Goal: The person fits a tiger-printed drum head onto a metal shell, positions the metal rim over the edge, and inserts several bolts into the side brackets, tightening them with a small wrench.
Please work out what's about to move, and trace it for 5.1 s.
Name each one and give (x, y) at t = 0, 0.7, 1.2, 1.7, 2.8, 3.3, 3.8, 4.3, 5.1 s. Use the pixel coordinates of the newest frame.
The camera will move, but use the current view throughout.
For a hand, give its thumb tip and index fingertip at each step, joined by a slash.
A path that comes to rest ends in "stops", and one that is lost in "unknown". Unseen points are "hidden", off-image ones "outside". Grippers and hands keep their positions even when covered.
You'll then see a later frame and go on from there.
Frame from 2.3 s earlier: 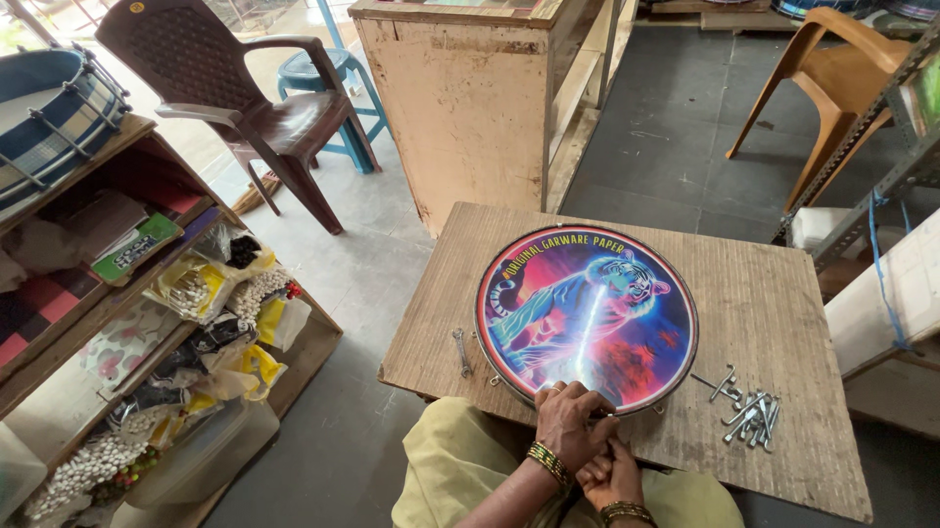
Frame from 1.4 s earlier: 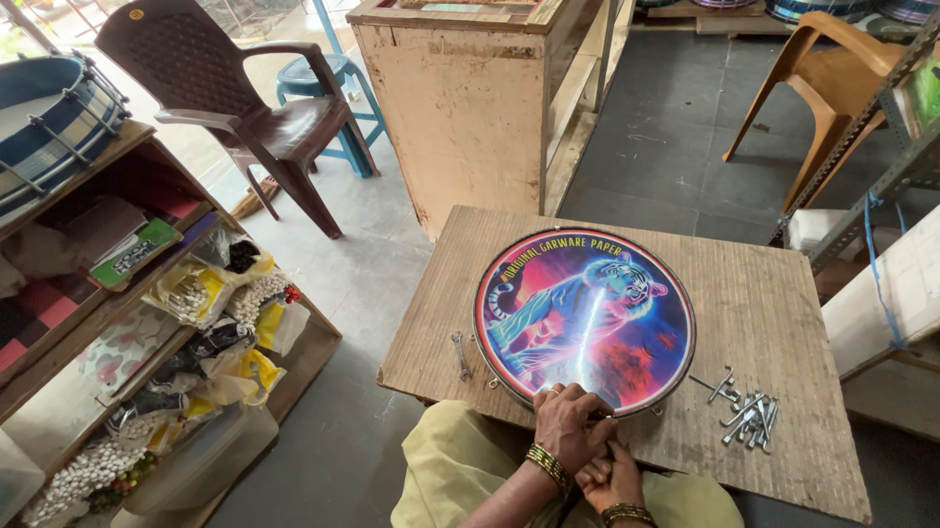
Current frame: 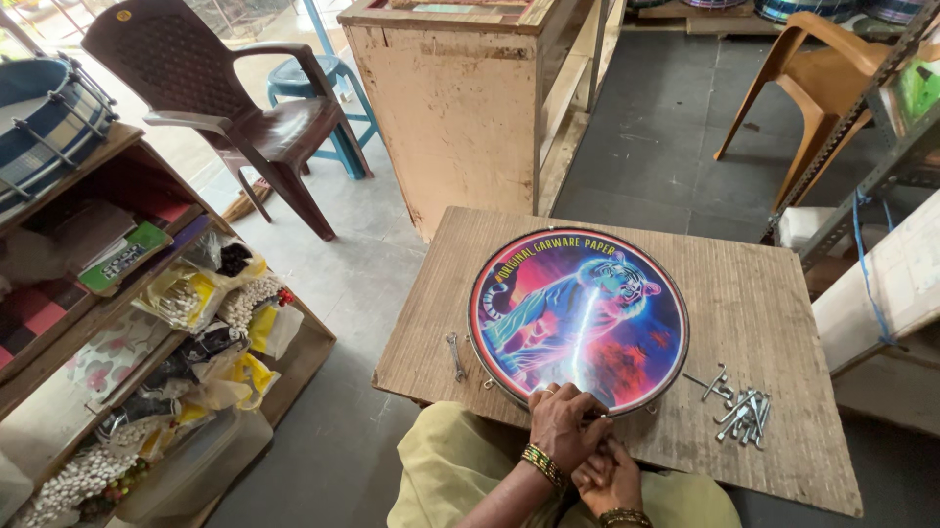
right hand: (612, 436)/(608, 453) (608, 437)/(603, 442) (611, 431)/(604, 436) stops

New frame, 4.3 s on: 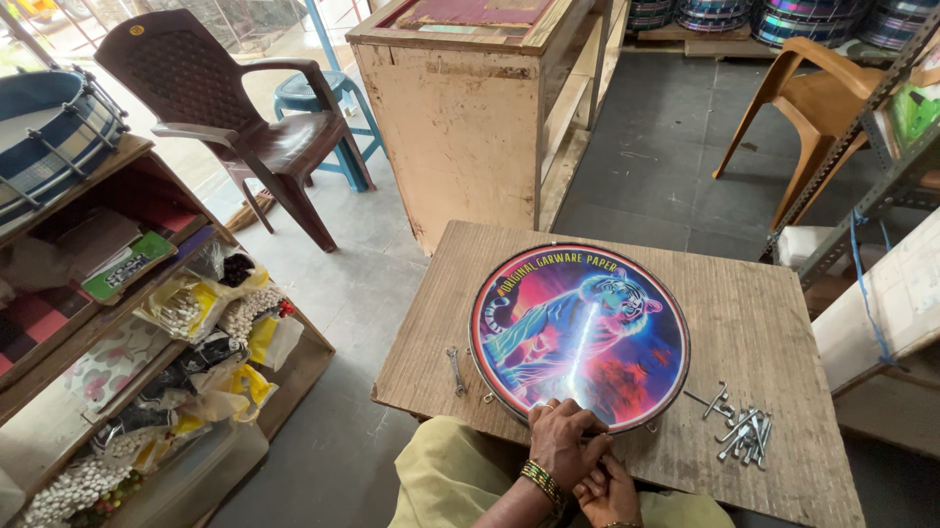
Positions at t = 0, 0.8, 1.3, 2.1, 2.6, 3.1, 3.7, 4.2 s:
left hand: (608, 441)/(600, 433) (608, 441)/(600, 432) (609, 442)/(601, 433) (607, 439)/(599, 431) (604, 441)/(598, 428) (504, 359)/(455, 341) (498, 388)/(498, 376) (500, 397)/(521, 393)
right hand: (606, 444)/(599, 452) (607, 440)/(600, 448) (607, 440)/(602, 451) (606, 443)/(600, 450) (607, 445)/(599, 447) (729, 405)/(701, 401) (694, 361)/(687, 360) (705, 346)/(710, 346)

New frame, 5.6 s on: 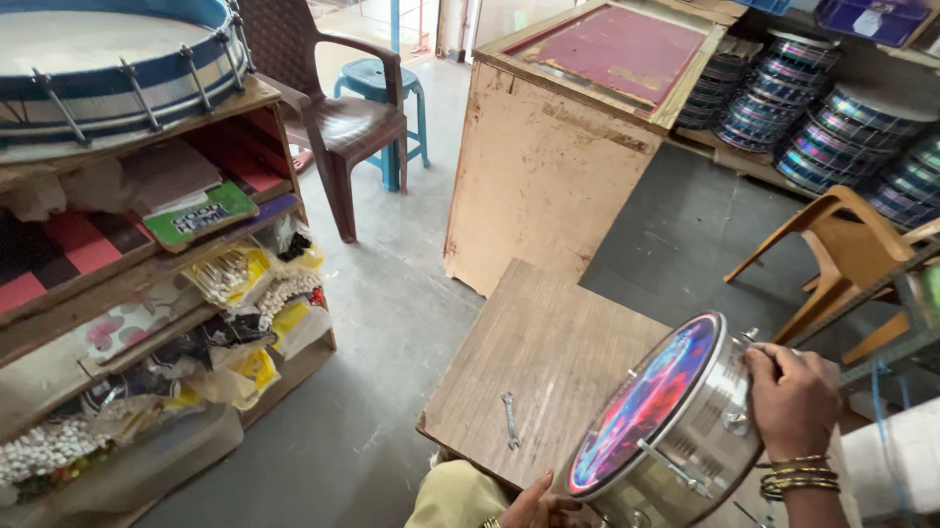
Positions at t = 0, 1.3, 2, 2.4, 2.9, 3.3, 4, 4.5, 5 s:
metal drum with tiger-printed head: (673, 425) (723, 454) (726, 454) (732, 441) (713, 443) (696, 437) (725, 445) (729, 452) (718, 452)
steel hook bolt: hidden hidden hidden hidden hidden hidden (828, 495) (803, 481) (798, 478)
left hand: (550, 468)/(581, 507) (725, 402)/(712, 341) (718, 395)/(706, 369) (720, 385)/(707, 364) (698, 388)/(684, 362) (702, 370)/(676, 351) (723, 411)/(711, 370) (738, 422)/(730, 374) (739, 425)/(729, 377)
right hand: (752, 352)/(760, 352) (767, 390)/(778, 381) outside outside outside outside (883, 525)/(881, 507) (821, 491)/(826, 467) (806, 487)/(809, 466)

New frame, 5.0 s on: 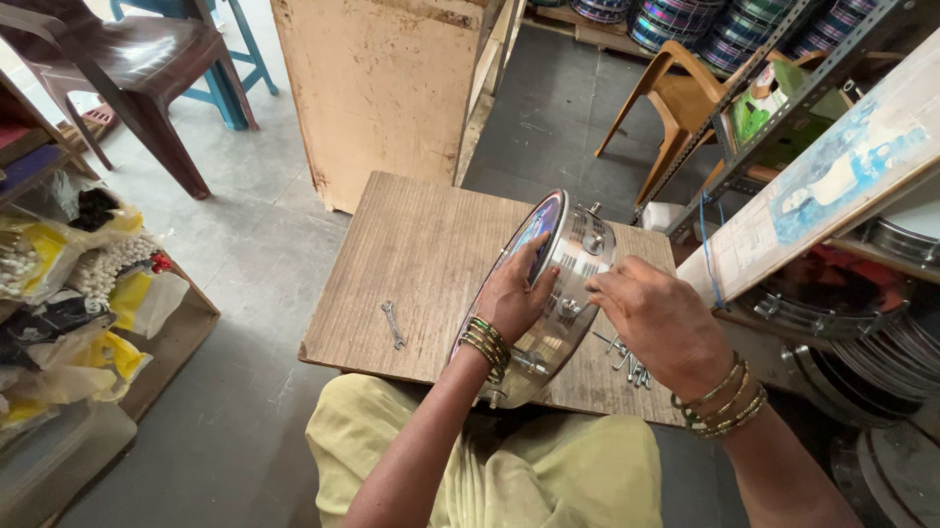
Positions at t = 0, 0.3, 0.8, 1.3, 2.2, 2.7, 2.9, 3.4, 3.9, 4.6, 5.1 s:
metal drum with tiger-printed head: (543, 299) (543, 297) (543, 293) (543, 291) (543, 286) (546, 281) (543, 282) (548, 280) (555, 279) (548, 280) (546, 282)
steel hook bolt: (585, 298) (578, 295) (578, 298) (543, 290) (531, 270) (533, 274) (537, 275) (541, 274) (543, 272) (540, 274) (537, 277)
left hand: (556, 272)/(545, 232) (551, 268)/(540, 230) (521, 258)/(517, 244) (497, 245)/(509, 237) (520, 274)/(498, 236) (521, 283)/(502, 249) (519, 285)/(495, 239) (524, 282)/(500, 240) (527, 279)/(512, 251) (521, 284)/(509, 254) (518, 283)/(506, 257)
right hand: (590, 303)/(593, 285) (587, 300)/(584, 281) (598, 309)/(612, 297) (570, 297)/(579, 293) (551, 291)/(567, 280) (560, 288)/(572, 279) (558, 287)/(571, 277) (563, 285)/(574, 276) (569, 281)/(582, 275) (569, 282)/(581, 278) (561, 290)/(572, 282)

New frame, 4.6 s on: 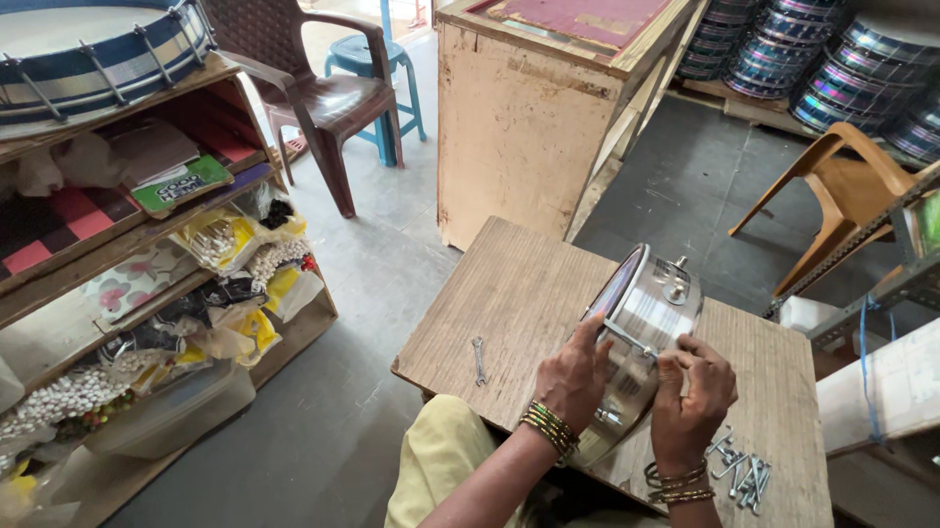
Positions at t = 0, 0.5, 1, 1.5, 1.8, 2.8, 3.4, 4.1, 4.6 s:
right hand: (659, 356)/(673, 354) (648, 362)/(661, 357) (657, 357)/(667, 353) (663, 364)/(721, 336) (678, 353)/(735, 331) (652, 362)/(660, 358) (655, 367)/(668, 359) (649, 361)/(660, 351) (642, 363)/(654, 349)

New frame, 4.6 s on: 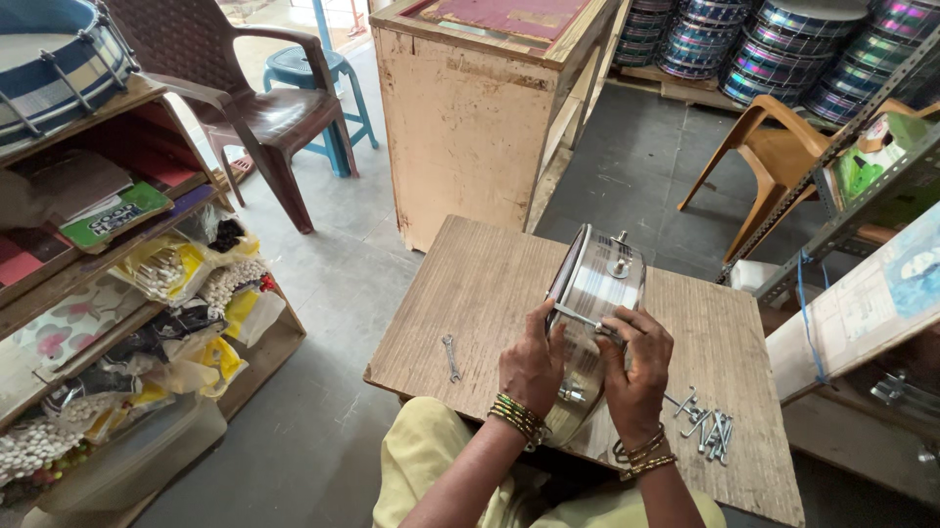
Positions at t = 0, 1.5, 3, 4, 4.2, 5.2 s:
metal drum with tiger-printed head: (589, 329) (594, 342) (592, 344) (585, 350) (585, 352) (565, 356)
steel hook bolt: (579, 317) (575, 372) stops
steel hook bolt: hidden hidden (739, 416) (606, 259) (606, 276) (557, 282)
left hand: (559, 327)/(549, 300) (568, 300)/(559, 283) (568, 296)/(560, 278) (570, 313)/(565, 290) (569, 314)/(564, 290) (546, 306)/(536, 268)
right hand: (599, 336)/(609, 322) (678, 437)/(682, 422) (729, 412)/(754, 393) (602, 261)/(602, 221) (593, 271)/(593, 234) (564, 295)/(553, 271)

